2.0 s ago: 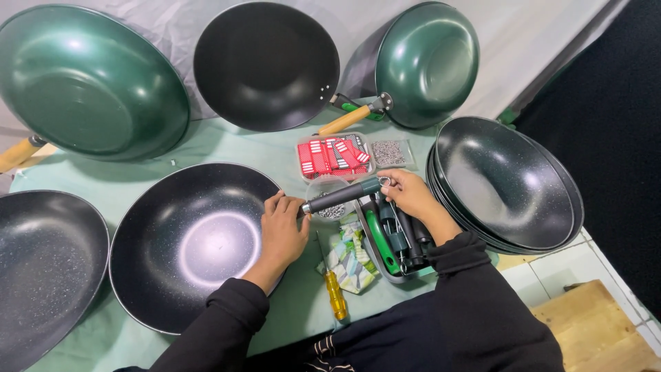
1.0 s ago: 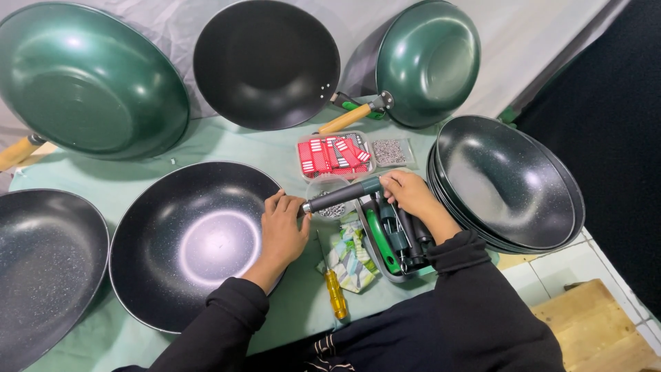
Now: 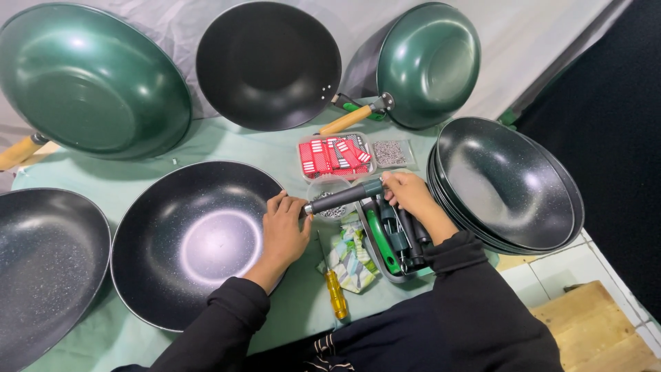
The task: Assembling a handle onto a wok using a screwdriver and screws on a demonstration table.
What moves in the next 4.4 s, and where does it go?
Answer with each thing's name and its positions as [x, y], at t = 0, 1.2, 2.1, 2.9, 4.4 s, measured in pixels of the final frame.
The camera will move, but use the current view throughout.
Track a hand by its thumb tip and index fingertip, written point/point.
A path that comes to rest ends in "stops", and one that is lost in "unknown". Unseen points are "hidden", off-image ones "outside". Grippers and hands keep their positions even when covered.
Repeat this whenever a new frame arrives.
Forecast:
left hand: [309, 218]/[305, 207] [309, 219]/[305, 208] [341, 155]/[339, 149] [352, 165]/[335, 141] [285, 210]/[270, 185]
right hand: [385, 176]/[383, 188] [383, 179]/[386, 189] [387, 148]/[384, 148] [386, 158]/[382, 162] [319, 179]/[314, 174]

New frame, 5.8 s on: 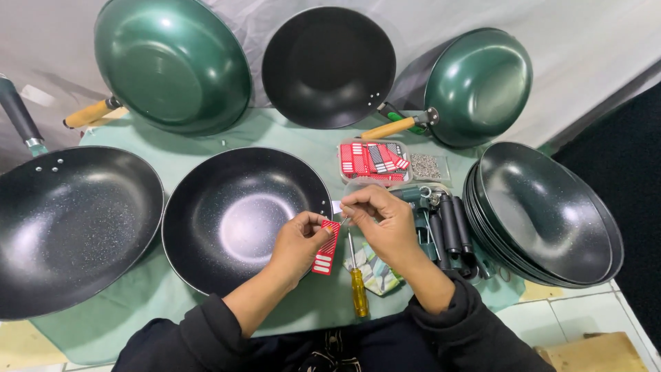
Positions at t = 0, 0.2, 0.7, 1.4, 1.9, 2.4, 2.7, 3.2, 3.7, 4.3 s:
red and white hang tag: [326, 248] [328, 249] [329, 252] [330, 256] [329, 256] [323, 246] [321, 238] [318, 240] [315, 255] [324, 220]
small metal ball chain: [344, 217] [342, 220] [340, 222] [339, 222] [337, 221] [331, 219] [332, 213] [327, 218] [319, 224] [322, 214]
left hand: [330, 232]/[330, 226] [330, 233]/[330, 227] [333, 236]/[332, 231] [334, 240]/[333, 234] [333, 239]/[333, 233] [329, 232]/[327, 220] [329, 229]/[330, 212] [327, 225]/[328, 208] [319, 214]/[317, 203] [314, 209]/[315, 204]
right hand: [343, 205]/[341, 202] [341, 206]/[341, 202] [342, 205]/[339, 203] [339, 205]/[338, 203] [337, 207]/[336, 205] [333, 214]/[330, 215] [335, 210]/[335, 209] [331, 218]/[328, 215] [323, 234]/[320, 233] [332, 218]/[330, 216]

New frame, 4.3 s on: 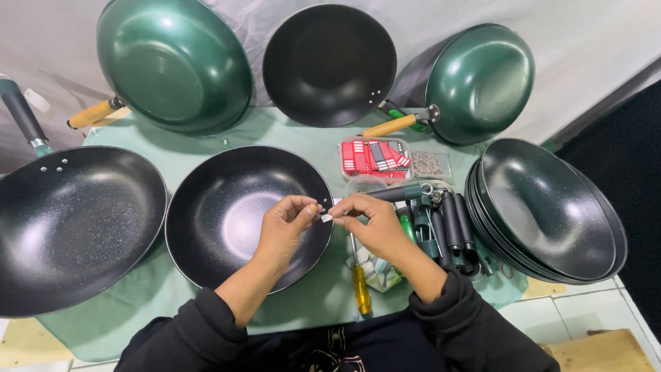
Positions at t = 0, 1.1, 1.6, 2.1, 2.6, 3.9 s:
red and white hang tag: [325, 218] [381, 212] [418, 213] hidden hidden hidden
small metal ball chain: [323, 212] [383, 196] [423, 200] [419, 194] stops
left hand: [316, 208]/[316, 203] [373, 196]/[375, 191] [420, 204]/[424, 200] [414, 192]/[416, 190] stops
right hand: [334, 216]/[331, 215] [388, 186]/[386, 177] [426, 199]/[427, 193] [422, 193]/[422, 187] [419, 195]/[416, 182] [420, 197]/[417, 179]

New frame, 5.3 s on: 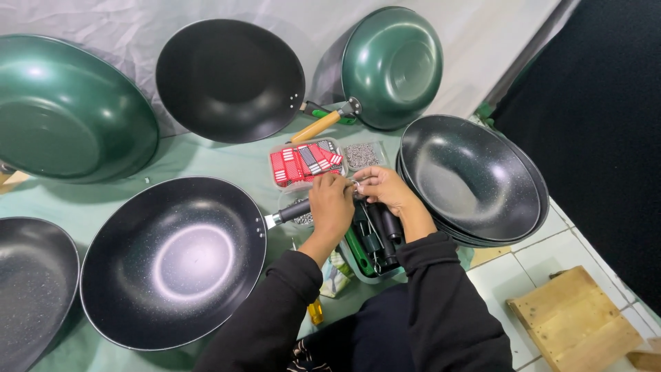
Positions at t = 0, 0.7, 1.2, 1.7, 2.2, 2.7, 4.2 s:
left hand: [352, 190]/[350, 189] [355, 185]/[353, 186] [354, 188]/[348, 188] [350, 183]/[348, 178] [348, 184]/[350, 178] [349, 185]/[348, 173] [351, 182]/[351, 181]

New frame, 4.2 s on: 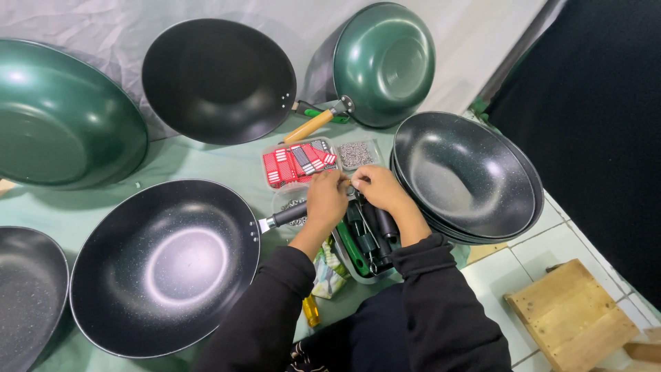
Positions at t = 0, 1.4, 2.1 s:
left hand: [346, 183]/[345, 182] [271, 220]/[270, 208] [309, 313]/[307, 294]
right hand: [354, 183]/[352, 183] [350, 202]/[350, 188] [313, 267]/[309, 248]

